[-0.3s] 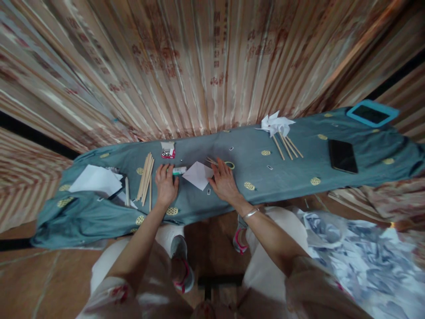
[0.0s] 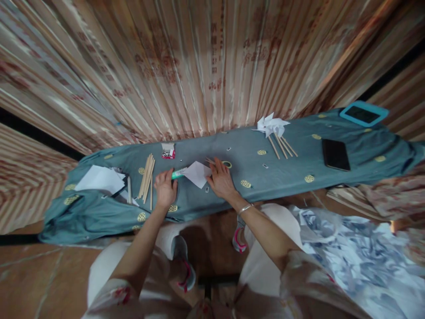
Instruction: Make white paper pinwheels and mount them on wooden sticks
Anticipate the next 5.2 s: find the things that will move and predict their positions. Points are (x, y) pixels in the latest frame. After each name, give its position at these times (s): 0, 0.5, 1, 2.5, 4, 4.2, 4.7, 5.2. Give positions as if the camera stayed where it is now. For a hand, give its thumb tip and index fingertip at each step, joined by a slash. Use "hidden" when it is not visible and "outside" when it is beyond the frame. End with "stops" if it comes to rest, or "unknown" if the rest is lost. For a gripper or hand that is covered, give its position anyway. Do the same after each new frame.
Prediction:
green and white glue stick: (177, 175) (175, 179) (170, 182) (194, 171) (197, 163) (195, 165) (192, 165) (191, 166)
white glue stick cap: hidden (168, 185) (167, 188) (186, 184) (174, 179) stops
left hand: (175, 179)/(173, 170) (172, 184)/(171, 181) (172, 185)/(172, 182) (193, 183)/(195, 180) (206, 196)/(204, 183) stops
right hand: (207, 176)/(210, 165) (208, 176)/(211, 165) (208, 175)/(213, 163) (203, 168)/(204, 169) (199, 168)/(205, 168) (197, 170)/(204, 171) stops

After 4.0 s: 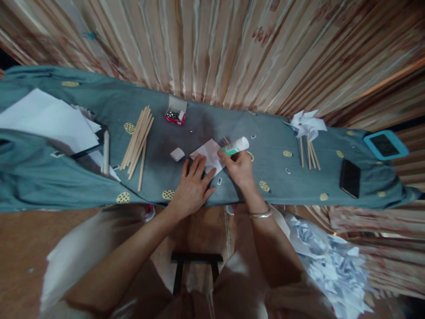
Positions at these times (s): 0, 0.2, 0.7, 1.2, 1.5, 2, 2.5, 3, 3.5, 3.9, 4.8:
green and white glue stick: (234, 148) (230, 148) (226, 146) (226, 146) (226, 146) (223, 146) (227, 145) (224, 144) (222, 144) (224, 143) (227, 143)
right hand: (219, 151)/(223, 152) (214, 152)/(221, 155) (211, 153)/(219, 154) (211, 154)/(218, 155) (212, 153)/(218, 154) (209, 153)/(215, 153) (212, 154)/(219, 153) (210, 151)/(216, 149) (208, 152)/(215, 150) (211, 151)/(217, 150) (213, 148)/(220, 149)

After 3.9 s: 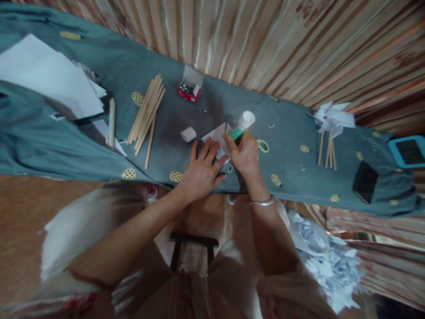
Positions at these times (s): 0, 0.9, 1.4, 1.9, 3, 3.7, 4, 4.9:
white paper square with diagonal cuts: (218, 139) (218, 139) (218, 139) (218, 139) (218, 139) (218, 139) (218, 142) (224, 155)
green and white glue stick: (240, 127) (245, 127) (268, 128) (267, 137) (246, 138) (198, 126) (198, 127) (196, 129)
white glue stick cap: (189, 135) (189, 135) (189, 133) (216, 143) (224, 145) (182, 132) stops
left hand: (225, 175)/(227, 157) (225, 175)/(227, 157) (192, 141)/(190, 123) (216, 151)/(217, 136) (224, 153)/(223, 140) (191, 136)/(188, 126) (193, 143)/(195, 127) (224, 169)/(228, 166)
right hand: (225, 134)/(231, 134) (228, 131)/(234, 134) (265, 119)/(253, 130) (265, 131)/(249, 136) (244, 134)/(239, 140) (235, 141)/(231, 138) (233, 157)/(226, 151) (236, 172)/(234, 166)

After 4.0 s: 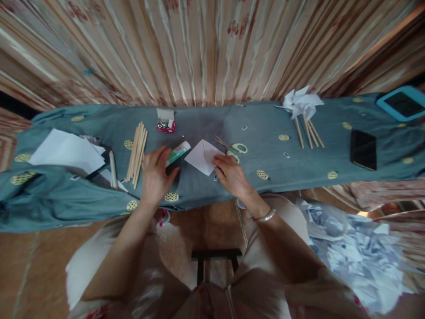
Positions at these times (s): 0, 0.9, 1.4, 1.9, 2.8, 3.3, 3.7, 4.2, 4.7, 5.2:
white paper square with diagonal cuts: (204, 157) (211, 166) (211, 170) stops
left hand: (178, 166)/(176, 154) (208, 180)/(212, 177) (209, 185)/(214, 181) (210, 186)/(215, 181) (209, 183)/(215, 180) (209, 183)/(214, 180) (208, 183)/(213, 179) (210, 183)/(213, 179) (208, 183)/(212, 178) (197, 177)/(203, 172)
right hand: (216, 167)/(209, 164) (221, 180)/(217, 175) (217, 179)/(214, 181) (214, 176)/(214, 178) (215, 178)/(212, 177) (215, 179)/(209, 175) (217, 181)/(207, 175) (221, 175)/(214, 163) (225, 168)/(217, 157) (224, 168)/(220, 160)

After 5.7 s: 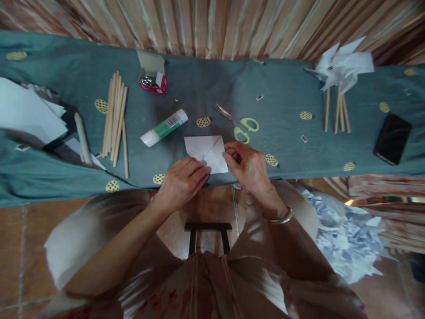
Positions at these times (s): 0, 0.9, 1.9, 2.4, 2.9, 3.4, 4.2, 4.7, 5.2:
left hand: (207, 175)/(210, 171) (206, 175)/(208, 173) (207, 176)/(211, 171) (207, 176)/(211, 171) (208, 176)/(213, 170) (207, 176)/(213, 170) (207, 176)/(212, 171) (188, 163)/(192, 154) (196, 163)/(201, 162)
right hand: (226, 153)/(222, 149) (216, 160)/(213, 162) (215, 160)/(213, 164) (215, 161)/(213, 164) (216, 160)/(213, 163) (215, 161)/(209, 161) (213, 163)/(203, 163) (219, 167)/(203, 160) (220, 165)/(207, 159)

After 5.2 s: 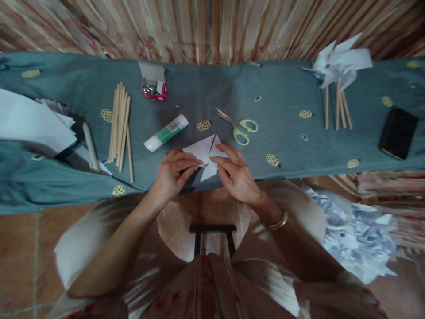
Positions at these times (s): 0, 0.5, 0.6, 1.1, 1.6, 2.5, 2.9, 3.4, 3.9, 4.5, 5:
right hand: (221, 167)/(208, 161) (221, 167)/(208, 162) (221, 167)/(208, 162) (220, 166)/(209, 162) (220, 166)/(208, 161) (216, 166)/(202, 162) (215, 163)/(203, 164) (220, 165)/(204, 163) (219, 142)/(209, 130) (213, 141)/(205, 140) (207, 150)/(209, 144)

